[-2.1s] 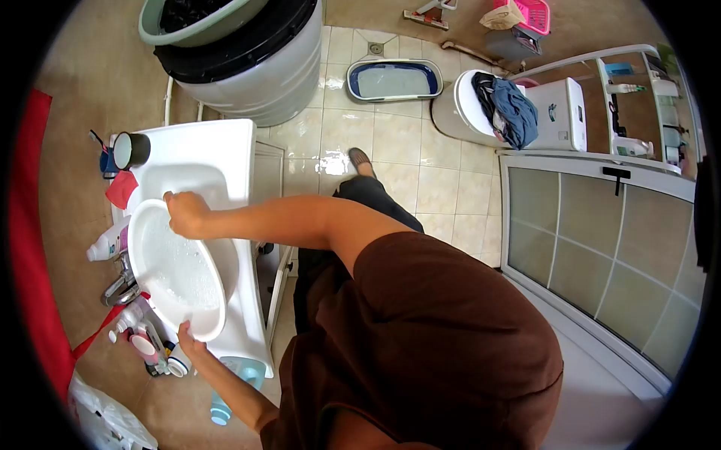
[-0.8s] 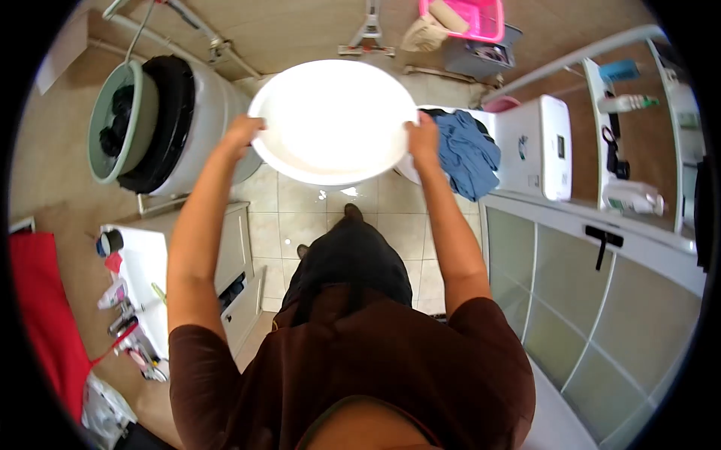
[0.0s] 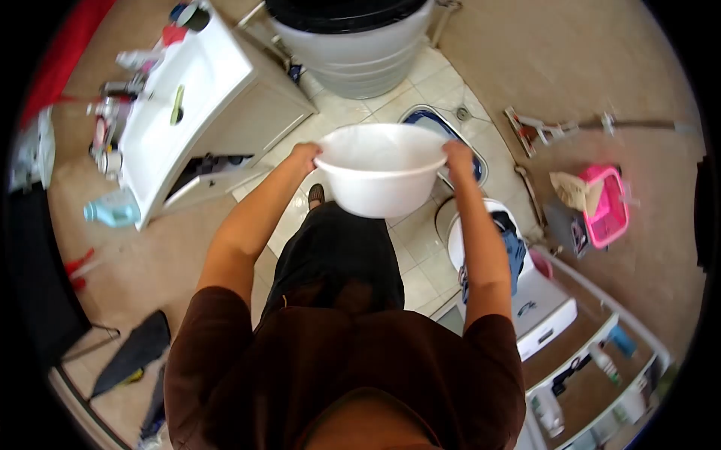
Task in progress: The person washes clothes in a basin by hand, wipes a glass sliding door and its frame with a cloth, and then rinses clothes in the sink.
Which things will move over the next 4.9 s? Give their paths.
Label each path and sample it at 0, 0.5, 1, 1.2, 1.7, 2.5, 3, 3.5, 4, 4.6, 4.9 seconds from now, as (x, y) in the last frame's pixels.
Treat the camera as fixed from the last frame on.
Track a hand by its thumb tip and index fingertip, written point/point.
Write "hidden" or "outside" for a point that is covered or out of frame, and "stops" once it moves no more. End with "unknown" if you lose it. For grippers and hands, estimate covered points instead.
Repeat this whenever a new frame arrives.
white plastic basin: (381, 166) (521, 124) (504, 167) (464, 132) (518, 208) (159, 144) (146, 137) stops
left hand: (321, 148)/(323, 145) (309, 182)/(315, 181) (259, 245)/(265, 245) (257, 241)/(263, 239) (240, 257)/(246, 254) (143, 199)/(145, 189) (133, 173)/(140, 174) (133, 85)/(115, 94) outside outside outside
right hand: (446, 144)/(443, 146) (547, 105)/(561, 101) (553, 155)/(563, 146) (520, 130)/(532, 113) (525, 178)/(530, 145) (145, 133)/(145, 104) (224, 8)/(230, 1) outside outside outside outside

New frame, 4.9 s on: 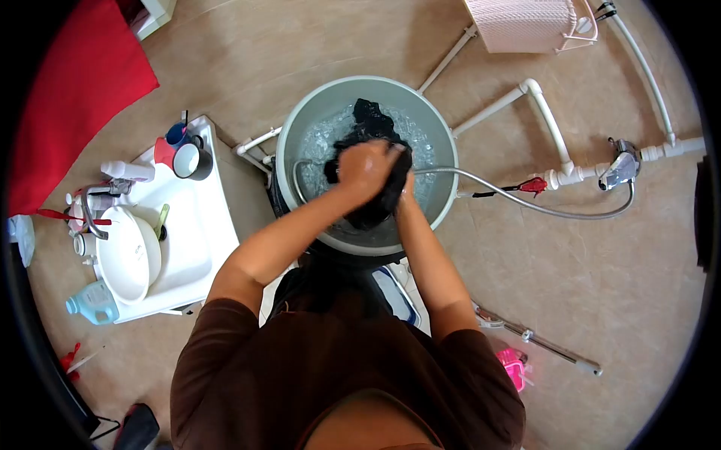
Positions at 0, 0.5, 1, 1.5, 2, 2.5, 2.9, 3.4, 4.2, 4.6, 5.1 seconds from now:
black garment: (372, 169) (374, 164) (359, 156) (357, 165) (356, 162) (376, 166) (365, 172) (359, 171) (353, 170) (375, 180) (390, 167)
left hand: (401, 148)/(381, 157) (362, 120)/(344, 130) (365, 176)/(367, 135) (366, 152)/(373, 119) (427, 182)/(424, 175) (354, 156)/(352, 142) (363, 167)/(361, 145) (366, 154)/(357, 128) (393, 203)/(378, 200) (361, 173)/(337, 162) unknown
right hand: (407, 151)/(386, 146) (414, 144)/(399, 140) (371, 158)/(379, 137) (378, 145)/(380, 131) (412, 146)/(397, 137) (443, 147)/(443, 143) (413, 142)/(417, 128) (369, 142)/(378, 117) (365, 157)/(384, 149) (413, 156)/(407, 160) unknown

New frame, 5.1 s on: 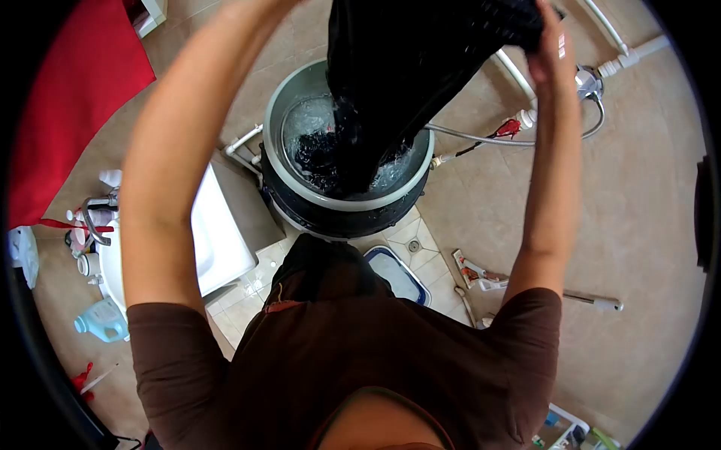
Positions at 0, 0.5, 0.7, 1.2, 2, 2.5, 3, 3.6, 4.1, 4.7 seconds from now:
black garment: (363, 113) (377, 64) (352, 118) (344, 132) (357, 125) (363, 138) (347, 128) (342, 134) (352, 125) (341, 129)

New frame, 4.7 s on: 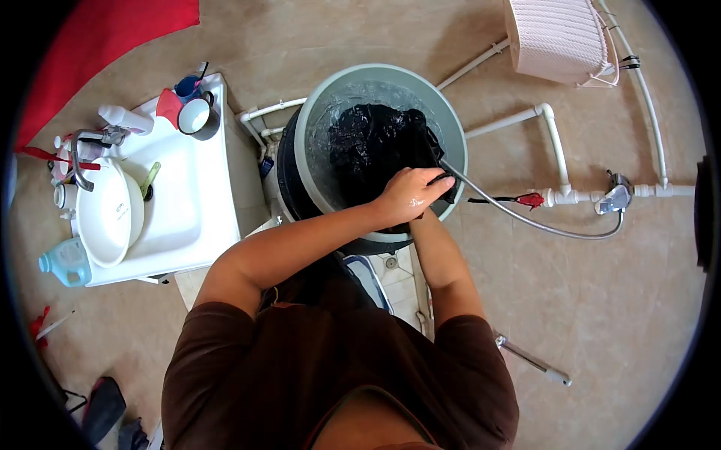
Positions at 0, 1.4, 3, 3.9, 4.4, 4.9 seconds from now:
black garment: (383, 152) (412, 163) (405, 134) (380, 150) (399, 131) (428, 100)
left hand: (448, 177)/(437, 185) (345, 147)/(337, 150) (418, 175)/(419, 165) (324, 104)/(340, 97) unknown
right hand: (380, 185)/(383, 172) (453, 154)/(456, 148) (395, 146)/(400, 151) (425, 164)/(429, 146) unknown

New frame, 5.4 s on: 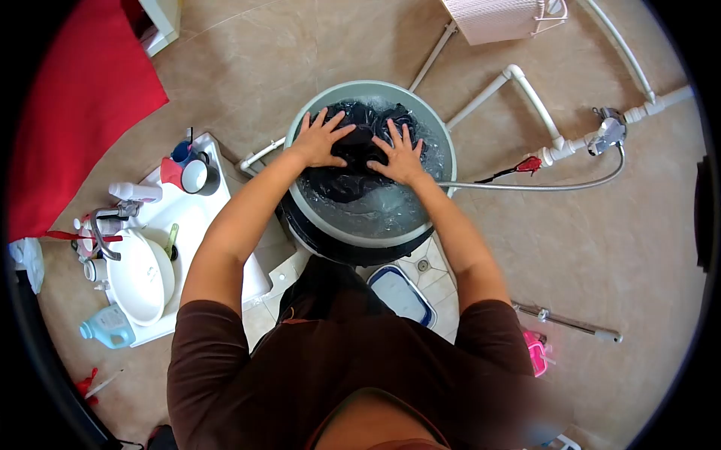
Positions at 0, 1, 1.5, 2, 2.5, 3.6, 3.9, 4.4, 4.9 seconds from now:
black garment: (358, 152) (362, 149) (361, 179) (382, 119) (402, 123) (384, 149) (424, 121) (396, 166) (361, 179)
left hand: (341, 164)/(352, 126) (339, 157)/(340, 146) (393, 120)/(390, 117) outside (352, 164)/(358, 142) (368, 182)/(353, 164) (360, 166)/(382, 186) (397, 135)/(407, 125) (368, 165)/(374, 172)
right hand: (371, 168)/(375, 138) (379, 179)/(372, 149) (370, 140)/(398, 104) unknown

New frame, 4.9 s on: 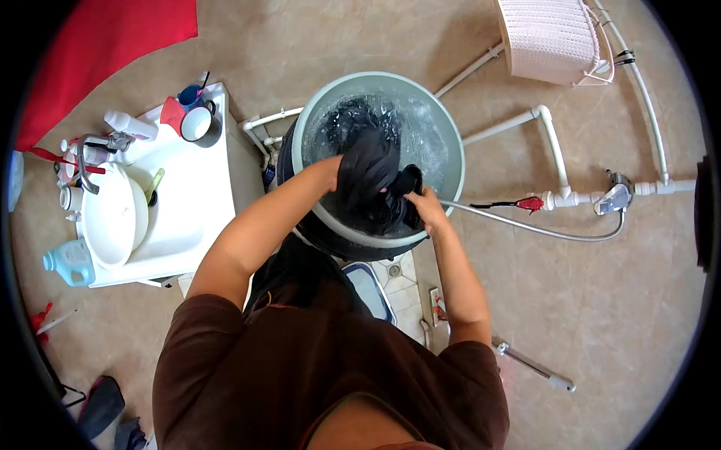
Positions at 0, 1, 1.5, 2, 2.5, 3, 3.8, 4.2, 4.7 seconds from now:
black garment: (370, 172) (380, 152) (386, 159) (376, 169) (378, 160) (383, 156) (372, 165) (405, 123) (450, 155)
left hand: (382, 160)/(386, 169) (409, 152)/(413, 139) (387, 115)/(373, 110) (376, 144)/(371, 118) (431, 132)/(421, 132) (370, 173)/(366, 130) (402, 147)/(397, 129) (341, 121)/(344, 140) (371, 88)/(414, 104)
right hand: (403, 192)/(404, 183) (404, 139)/(390, 133) (417, 133)/(413, 128) (394, 141)/(403, 135) (415, 123)/(395, 117) (393, 146)/(416, 131) (367, 172)/(383, 147) (442, 106)/(462, 87) (506, 193)/(533, 169)

